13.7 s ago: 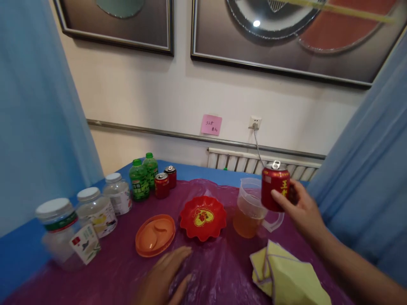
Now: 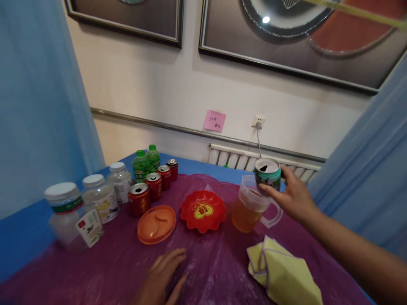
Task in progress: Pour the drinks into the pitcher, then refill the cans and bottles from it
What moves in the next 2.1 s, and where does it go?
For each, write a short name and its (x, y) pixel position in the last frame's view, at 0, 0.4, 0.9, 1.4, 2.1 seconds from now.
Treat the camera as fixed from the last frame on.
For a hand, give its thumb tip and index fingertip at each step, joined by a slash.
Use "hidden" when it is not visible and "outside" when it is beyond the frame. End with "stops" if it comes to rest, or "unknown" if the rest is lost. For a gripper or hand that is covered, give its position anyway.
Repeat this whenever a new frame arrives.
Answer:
teal drink can: (268, 175) (181, 256) (112, 243) (121, 230) (131, 222)
orange pitcher lid: (156, 224) (156, 224) (156, 230) (164, 259) (209, 253)
left hand: (183, 278)/(187, 255) (188, 273)/(177, 236) (129, 243)/(113, 227) (132, 232)/(124, 219) (183, 283)/(195, 263)
right hand: (259, 186)/(266, 170) (178, 279)/(184, 238) (167, 251)/(161, 240) (177, 276)/(174, 280) (226, 273)/(216, 280)

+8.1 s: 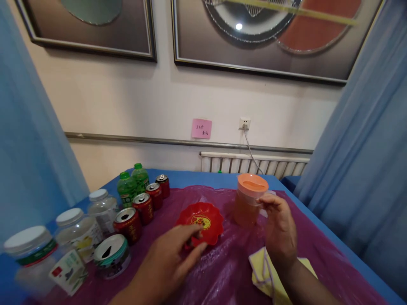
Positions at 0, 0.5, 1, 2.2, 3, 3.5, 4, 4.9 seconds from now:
yellow cloth: (270, 276) (270, 276) (270, 276) (270, 276) (270, 276) (270, 276) (295, 272) outside
left hand: (200, 247)/(202, 231) (135, 204)/(174, 211) (163, 169)/(174, 193) (171, 167)/(183, 192) (231, 188)/(228, 209) (244, 264)/(238, 267) (237, 286)/(233, 288) (255, 283)/(252, 260)
right hand: (282, 214)/(266, 204) (286, 211)/(242, 218) (241, 176)/(227, 195) (236, 175)/(221, 195) outside/(288, 273) (303, 278)/(299, 256) (312, 265)/(316, 273) (303, 267)/(298, 260)

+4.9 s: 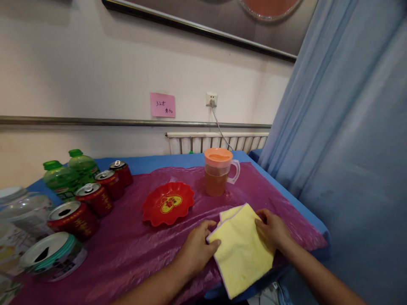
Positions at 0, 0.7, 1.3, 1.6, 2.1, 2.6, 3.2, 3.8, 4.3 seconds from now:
teal drink can: (54, 257) (54, 257) (44, 275) (48, 272) (157, 208) (179, 197) (172, 200) (162, 195) (163, 197)
yellow cloth: (242, 248) (236, 230) stops
left hand: (218, 241)/(217, 224) (185, 252)/(187, 239) (66, 268)/(10, 270) (69, 265)/(25, 265) (165, 215)/(147, 198) (177, 210)/(169, 188) (173, 210)/(169, 193) (169, 201)/(159, 190) (168, 203)/(159, 190)
right hand: (258, 218)/(255, 215) (186, 188)/(182, 188) (183, 213)/(176, 213) (187, 207)/(180, 207) (171, 228)/(178, 193) (180, 209)/(186, 187) (174, 212)/(175, 188) (235, 163)/(238, 166) (229, 156)/(234, 169)

